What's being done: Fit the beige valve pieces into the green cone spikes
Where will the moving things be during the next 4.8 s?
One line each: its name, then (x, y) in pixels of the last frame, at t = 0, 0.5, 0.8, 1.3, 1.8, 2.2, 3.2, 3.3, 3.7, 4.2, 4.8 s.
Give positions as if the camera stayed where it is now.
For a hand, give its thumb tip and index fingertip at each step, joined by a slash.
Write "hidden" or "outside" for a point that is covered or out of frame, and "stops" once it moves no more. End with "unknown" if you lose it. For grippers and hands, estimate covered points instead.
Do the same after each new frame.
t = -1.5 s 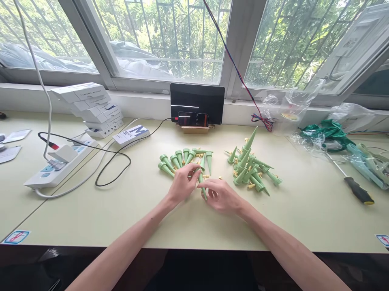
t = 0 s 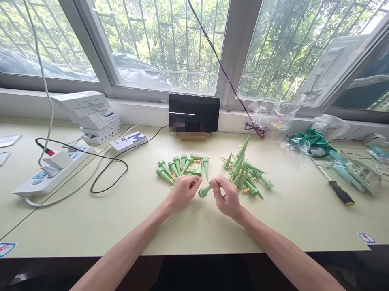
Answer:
green cone spike with beige valve: (206, 190) (222, 172) (227, 178) (225, 182) (221, 182) (220, 183) (222, 180) stops
left hand: (201, 180)/(199, 188) (201, 180)/(200, 187) (201, 180)/(200, 188) (202, 181)/(200, 189) (201, 182)/(201, 188) (201, 182)/(201, 188) (197, 175)/(193, 184) stops
right hand: (214, 183)/(210, 188) (230, 164)/(227, 167) (231, 169)/(231, 177) (230, 173)/(229, 181) (225, 172)/(223, 179) (225, 173)/(223, 179) (206, 190)/(199, 180) (206, 190)/(201, 177) (206, 190)/(205, 176) (210, 191)/(200, 177) (209, 194)/(202, 187)

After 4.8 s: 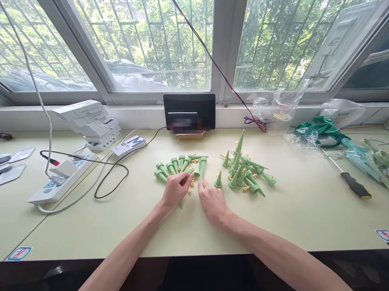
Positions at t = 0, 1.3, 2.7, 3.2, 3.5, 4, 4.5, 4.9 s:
green cone spike: (203, 166) (201, 168) (197, 182) (201, 181) (202, 182) (202, 177) (193, 166) (188, 161)
left hand: (193, 175)/(191, 183) (205, 162)/(204, 161) (191, 172)/(189, 175) (191, 175)/(183, 188) (191, 178)/(193, 187) (198, 185)/(201, 179) (186, 169)/(190, 177) (182, 165)/(184, 172)
right hand: (208, 193)/(201, 186) (190, 201)/(190, 207) (193, 187)/(195, 175) (201, 182)/(199, 181) (203, 181)/(201, 182) (207, 178)/(205, 179) (201, 179)/(199, 176) (196, 183)/(194, 184)

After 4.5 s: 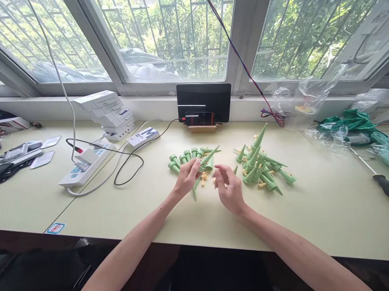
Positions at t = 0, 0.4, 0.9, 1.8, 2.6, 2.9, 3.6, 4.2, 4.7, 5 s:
green cone spike: (208, 158) (202, 153) (194, 148) (192, 149) (191, 148) (199, 152) (203, 163) (205, 167) (207, 168) (209, 168)
beige valve piece: hidden (204, 178) (204, 178) hidden hidden (201, 182) (206, 181) (211, 178) stops
left hand: (201, 161)/(204, 169) (197, 157)/(198, 164) (189, 153)/(191, 158) (186, 152)/(188, 160) (186, 152)/(187, 159) (194, 157)/(194, 160) (205, 171)/(207, 170) (204, 169)/(206, 174) (206, 172)/(208, 176) (207, 173)/(209, 178)
right hand: (217, 172)/(214, 169) (211, 176)/(208, 177) (203, 182)/(200, 184) (197, 173)/(192, 171) (209, 180)/(200, 176) (206, 183)/(204, 188) (211, 185)/(202, 180) (211, 183)/(215, 179) (213, 181)/(212, 176) (214, 181)/(215, 181)

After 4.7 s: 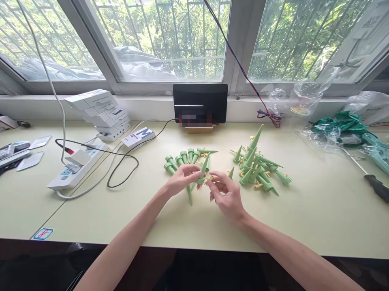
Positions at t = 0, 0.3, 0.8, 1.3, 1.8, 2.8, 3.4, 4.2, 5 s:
left hand: (203, 173)/(205, 177) (204, 174)/(205, 179) (204, 174)/(206, 178) (206, 175)/(204, 178) (208, 172)/(205, 176) (208, 174)/(205, 176) stops
right hand: (209, 183)/(209, 177) (210, 183)/(212, 182) (210, 183)/(211, 184) (209, 182)/(212, 185) (210, 181)/(210, 183) (211, 179)/(212, 189) (210, 181)/(212, 185) (212, 179)/(214, 189) (211, 182)/(211, 188)

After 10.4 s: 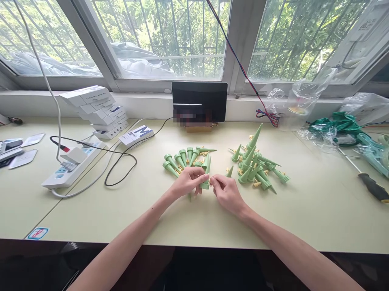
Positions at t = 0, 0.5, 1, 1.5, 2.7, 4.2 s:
green cone spike: (207, 175) (208, 175) (207, 175) (208, 173) (202, 169) (205, 191)
beige valve piece: (210, 179) (211, 180) (211, 180) (210, 177) (206, 177) (212, 193)
left hand: (211, 177)/(204, 184) (211, 178)/(204, 182) (210, 176)/(203, 183) (209, 175)/(207, 181) (206, 172)/(203, 172) (203, 172)/(203, 175)

